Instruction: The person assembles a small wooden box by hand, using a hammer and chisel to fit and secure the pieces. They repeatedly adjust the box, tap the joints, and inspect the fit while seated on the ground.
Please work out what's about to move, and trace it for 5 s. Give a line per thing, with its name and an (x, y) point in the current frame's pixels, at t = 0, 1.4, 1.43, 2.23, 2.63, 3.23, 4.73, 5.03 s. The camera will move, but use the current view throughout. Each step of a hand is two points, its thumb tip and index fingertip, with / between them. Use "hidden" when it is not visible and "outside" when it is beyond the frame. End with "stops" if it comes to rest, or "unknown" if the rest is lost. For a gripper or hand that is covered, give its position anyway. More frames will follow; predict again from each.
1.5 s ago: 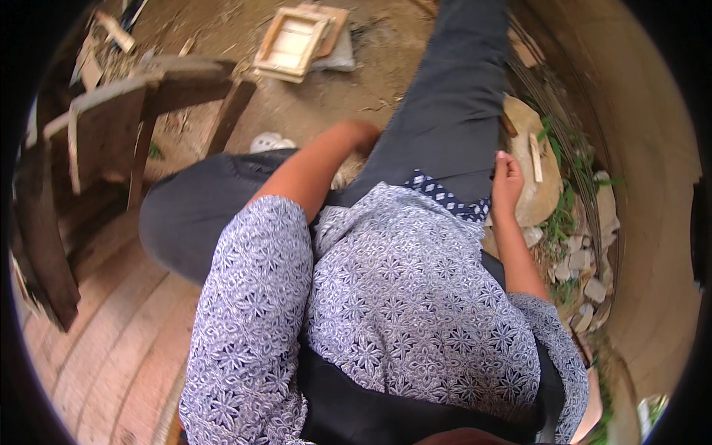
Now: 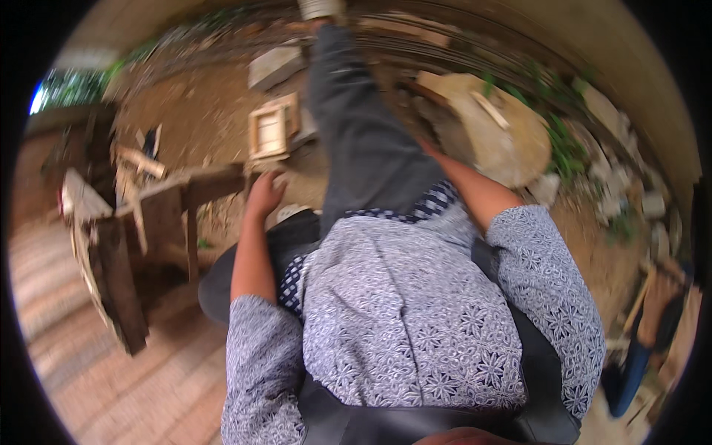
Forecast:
small wooden box: (268, 132) (313, 107) (317, 106) (326, 127) (308, 126) (300, 128) (305, 121) (306, 117)
blue-handled chisel: hidden hidden hidden (340, 92) (334, 100) (333, 109) (326, 114) (328, 114)
left hand: (285, 183)/(280, 172) (286, 138)/(277, 131) (286, 138)/(277, 131) (314, 163)/(306, 154) (263, 140)/(266, 140) (284, 118)/(262, 118) (312, 129)/(284, 96) (307, 139)/(277, 104)
right hand: (394, 148)/(389, 143) (468, 162)/(461, 147) (473, 162)/(465, 147) (354, 115)/(344, 83) (343, 117)/(340, 94) (348, 127)/(336, 105) (344, 120)/(328, 111) (347, 124)/(330, 115)

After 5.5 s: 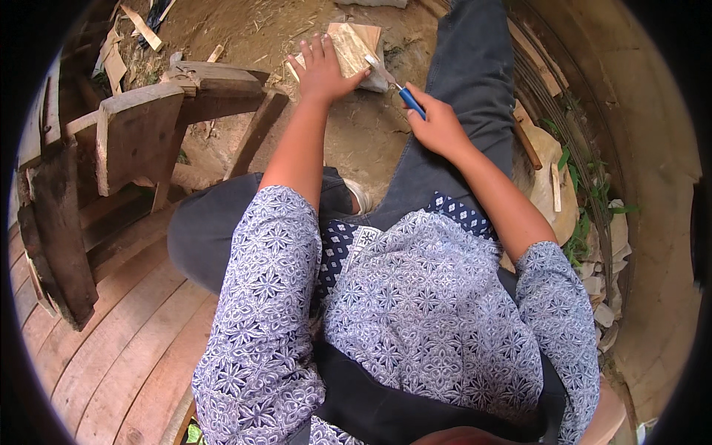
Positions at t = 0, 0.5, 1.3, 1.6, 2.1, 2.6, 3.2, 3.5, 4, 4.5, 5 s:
small wooden box: (337, 55) (344, 53) (351, 59) (334, 71) (333, 71) (336, 59) (330, 58) stops
blue-handled chisel: (402, 91) (407, 81) (421, 55) (409, 64) (389, 80) (400, 60) (393, 29) hidden hidden hidden hidden
left hand: (368, 74)/(323, 34) (369, 73)/(327, 33) (359, 70)/(342, 40) (322, 60)/(317, 53) (356, 60)/(328, 26) (346, 78)/(353, 24) (339, 78)/(354, 23) (340, 79)/(353, 25) (337, 78)/(349, 25) (360, 65)/(360, 24) (354, 23)/(358, 15)
right hand: (410, 108)/(410, 87) (414, 95)/(414, 77) (419, 63)/(416, 56) (407, 74)/(406, 60) (392, 91)/(391, 80) (409, 74)/(410, 60) outside/(389, 17) outside outside/(390, 13) outside outside

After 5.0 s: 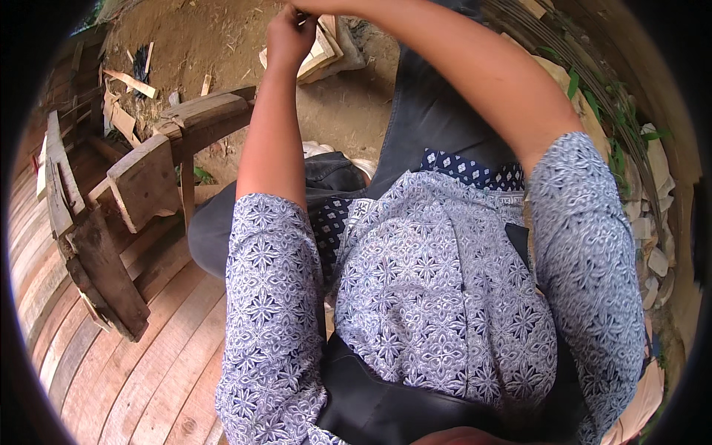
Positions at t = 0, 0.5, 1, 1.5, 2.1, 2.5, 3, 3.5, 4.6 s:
blue-handled chisel: hidden (314, 6) (309, 8) (307, 12) (311, 11) (303, 14) (304, 16) (293, 23) (290, 25)
wooden-handled hammer: (512, 69) (512, 69) (514, 68) (392, 12) (135, 175) (101, 214) (157, 125) (212, 68) (239, 53)
left hand: (307, 18)/(307, 10) (320, 11)/(315, 10) (321, 17)/(311, 14) (316, 20)/(309, 14) (323, 17)/(314, 12) (318, 21)/(309, 16) (318, 22)/(314, 17) (311, 28)/(306, 22) (311, 24)/(303, 24)
right hand: outside (490, 27)/(495, 20) (494, 57)/(497, 40) (472, 20)/outside (354, 27)/outside (351, 11)/outside (343, 29)/outside (323, 36)/outside (319, 34)/outside

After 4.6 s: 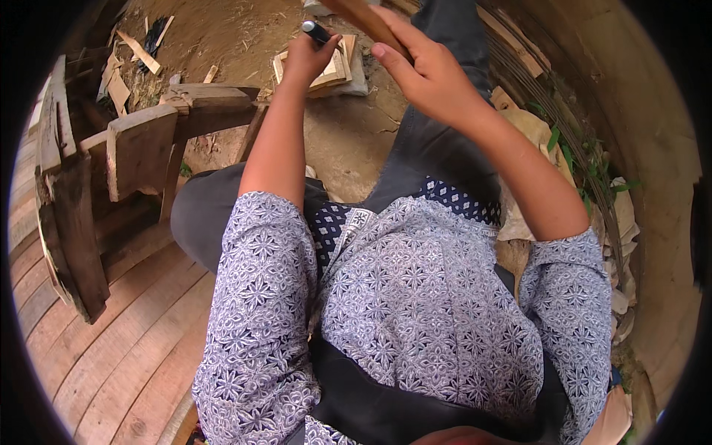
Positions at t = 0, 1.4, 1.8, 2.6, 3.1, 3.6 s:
small wooden box: (320, 69) (320, 69) (320, 69) (317, 61) (316, 58) (303, 60)
blue-handled chisel: (319, 34) (322, 30) (318, 17) (320, 22) (308, 24) (317, 34)
wooden-handled hammer: (373, 27) (354, 100) (346, 98) (320, 107) (331, 112) (334, 117)
left hand: (340, 39)/(331, 37) (347, 25)/(338, 37) (346, 5)/(338, 23) (347, 16)/(336, 34) (334, 20)/(324, 35) (336, 32)/(327, 43)
right hand: (373, 47)/(370, 0) (357, 122)/(360, 90) (348, 116)/(352, 84) (323, 121)/(319, 94) (335, 129)/(331, 100) (338, 133)/(334, 104)

